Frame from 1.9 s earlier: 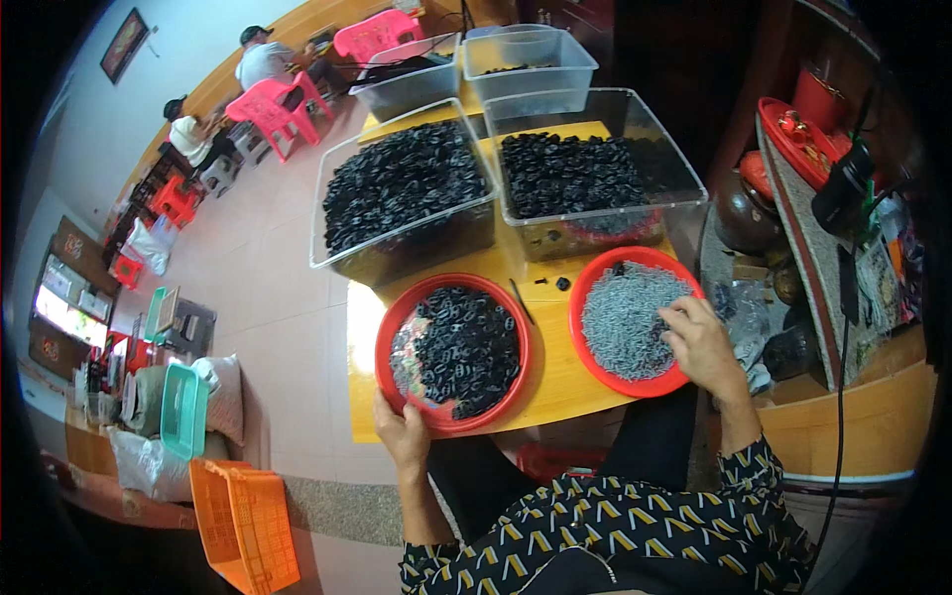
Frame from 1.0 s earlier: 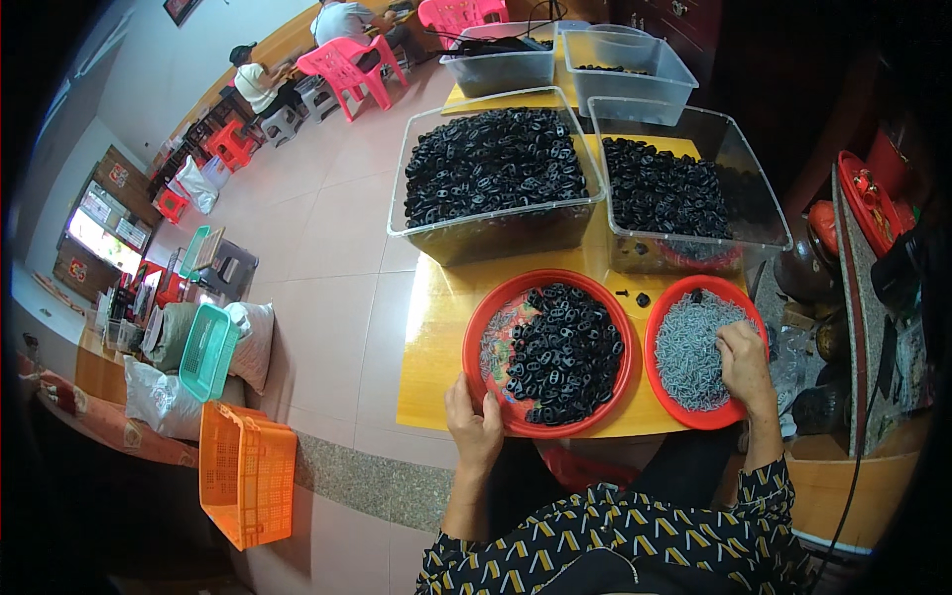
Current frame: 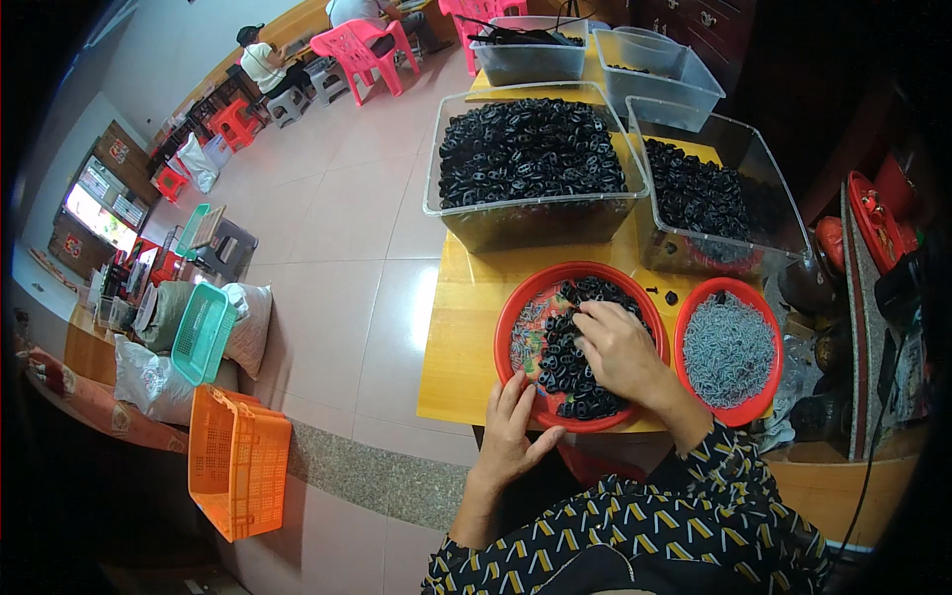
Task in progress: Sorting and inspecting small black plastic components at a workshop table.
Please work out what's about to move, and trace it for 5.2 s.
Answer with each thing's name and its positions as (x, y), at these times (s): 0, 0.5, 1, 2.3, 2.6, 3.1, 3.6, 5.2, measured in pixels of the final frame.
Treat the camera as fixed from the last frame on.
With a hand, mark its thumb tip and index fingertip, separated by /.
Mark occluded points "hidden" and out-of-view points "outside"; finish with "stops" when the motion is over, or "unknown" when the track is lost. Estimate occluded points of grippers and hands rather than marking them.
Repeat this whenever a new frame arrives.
small black plastic insert: hidden hidden hidden hidden hidden (605, 409) (608, 405) (587, 386)
left hand: (555, 424)/(534, 388) (593, 436)/(563, 411) (582, 436)/(565, 412) (530, 331)/(532, 324) (537, 324)/(534, 323) (535, 333)/(530, 321) (536, 334)/(538, 327) (572, 382)/(564, 369)
right hand: (580, 349)/(577, 322) (577, 382)/(575, 335) (590, 385)/(581, 359) (566, 373)/(564, 370) (602, 383)/(599, 379) (616, 409)/(611, 404) (614, 405)/(612, 398) (593, 388)/(593, 384)

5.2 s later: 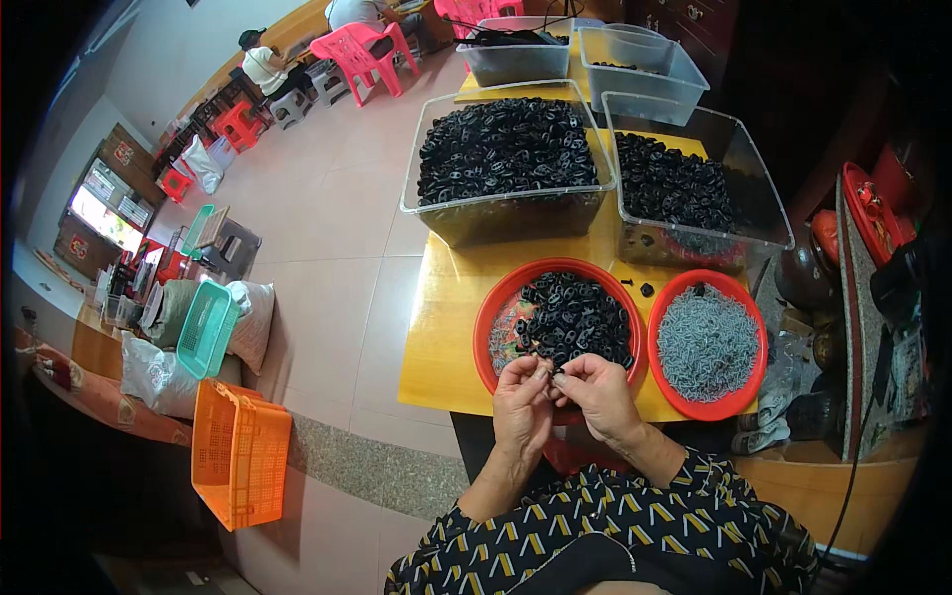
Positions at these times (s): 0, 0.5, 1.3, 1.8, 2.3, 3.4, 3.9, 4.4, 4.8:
small black plastic insert: (553, 376) (558, 376) (569, 385) (589, 390) (592, 393) (581, 378) (579, 388) stops
black plastic oval housing: hidden hidden hidden hidden (529, 324) (568, 384) (559, 386) (564, 388) (570, 389)
left hand: (539, 373)/(531, 360) (543, 375)/(536, 365) (560, 386)/(556, 374) (518, 340)/(517, 331) (529, 346)/(533, 335) (567, 389)/(565, 371) (550, 393)/(556, 370) (562, 397)/(562, 373) (565, 400)/(565, 376)
right hand: (559, 378)/(559, 375) (562, 377)/(563, 375) (570, 388)/(572, 390) (588, 395)/(589, 396) (591, 398)/(592, 397) (590, 377)/(585, 370) (585, 388)/(583, 383) stops

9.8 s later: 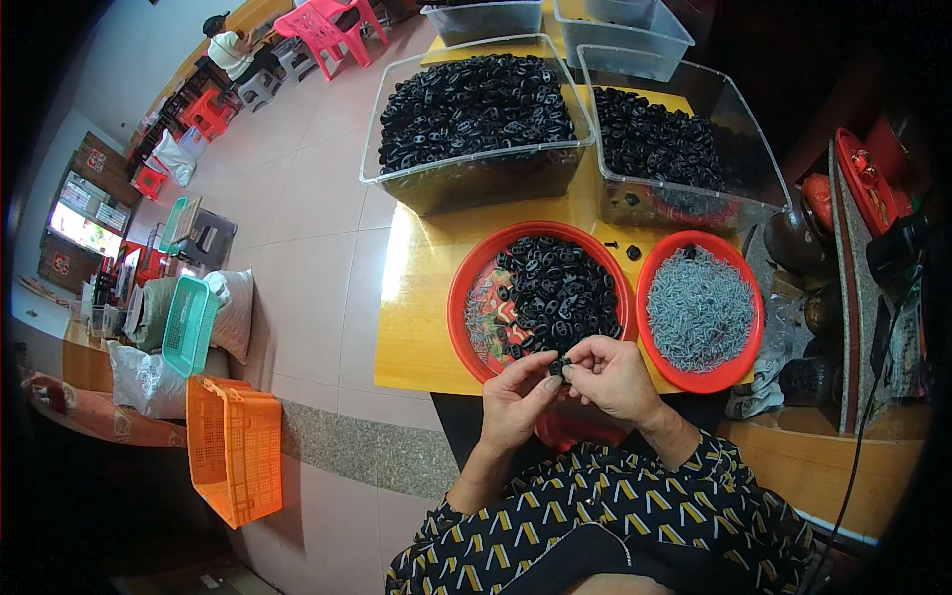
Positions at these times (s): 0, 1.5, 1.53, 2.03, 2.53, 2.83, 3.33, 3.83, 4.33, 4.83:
small black plastic insert: (562, 366) (569, 384) (570, 385) (576, 387) (571, 377) (701, 190) hidden hidden hidden hidden
black plastic oval housing: (558, 369) (568, 385) (568, 387) (574, 388) (569, 378) (701, 190) hidden hidden hidden hidden
left hand: (556, 380)/(554, 352) (566, 397)/(570, 368) (566, 398)/(570, 369) (569, 397)/(575, 368) (572, 392)/(570, 364) (581, 394)/(580, 369) (576, 394)/(585, 381) (572, 392)/(578, 376) (537, 310)/(542, 297) (485, 351)/(487, 339)
right hand: (565, 370)/(566, 365) (582, 378)/(571, 374) (582, 379)/(570, 375) (587, 377)/(577, 376) (581, 373)/(575, 374) (714, 191)/(704, 188) (739, 131)/(728, 125) (716, 260)/(716, 256) (722, 293)/(724, 284) (605, 354)/(609, 347)

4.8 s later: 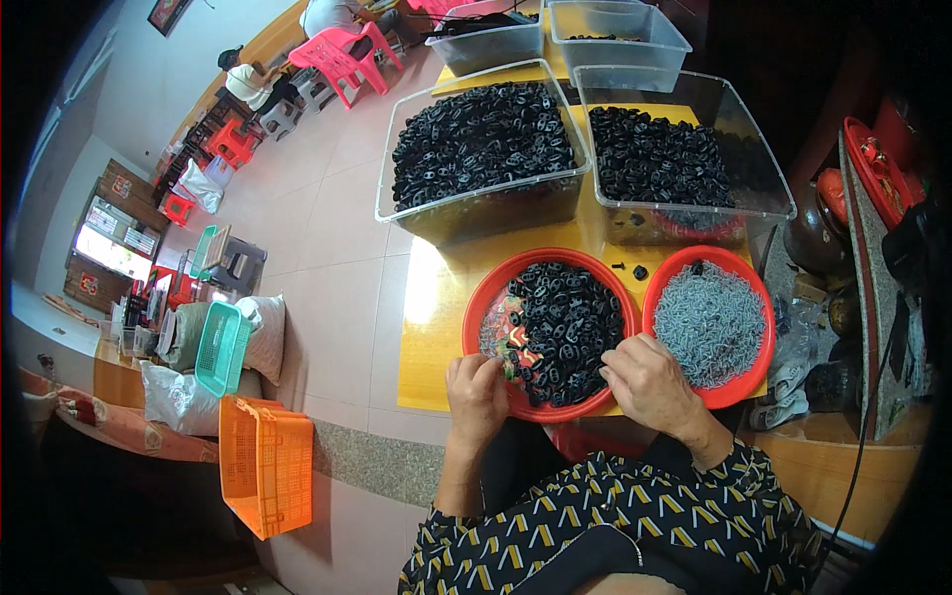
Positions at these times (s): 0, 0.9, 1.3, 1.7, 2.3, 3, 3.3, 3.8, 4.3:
small black plastic insert: hidden hidden hidden (552, 387) (561, 398) (550, 406) (551, 417) (547, 424) (563, 417)
left hand: (498, 373)/(500, 362) (528, 358)/(528, 354) (521, 367)/(522, 355) (546, 396)/(549, 386) (499, 313)/(498, 312) (498, 327)/(494, 323) (501, 328)/(501, 318) (507, 330)/(501, 328) (515, 341)/(505, 325)
right hand: (610, 375)/(613, 367) (565, 381)/(571, 380) (558, 393)/(562, 393) (564, 392)/(555, 380) (576, 397)/(564, 392) (555, 405)/(548, 403) (557, 414)/(546, 410) (555, 423)/(545, 424) (564, 407)/(559, 416)

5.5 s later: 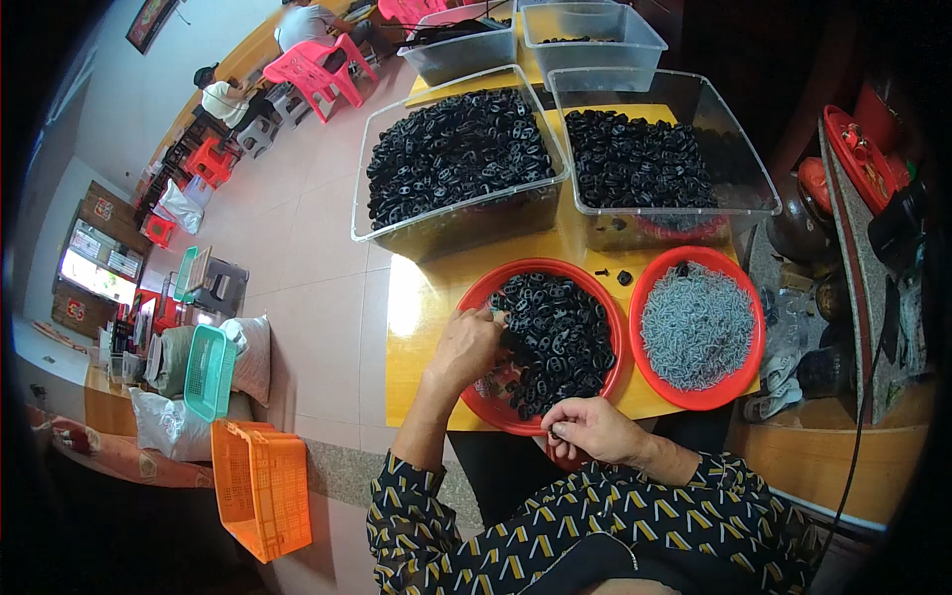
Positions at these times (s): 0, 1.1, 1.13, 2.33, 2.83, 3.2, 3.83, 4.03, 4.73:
small black plastic insert: hidden (544, 419) (543, 418) (507, 388) (509, 389) (514, 383) (534, 388) (539, 388) (542, 391)
left hand: (491, 344)/(494, 339) (493, 354)/(488, 351) (493, 354)/(488, 351) (502, 390)/(502, 383) (491, 380)/(490, 378) (511, 389)/(513, 379) (519, 388)/(525, 380) (523, 390)/(529, 381) (526, 391)/(535, 382)

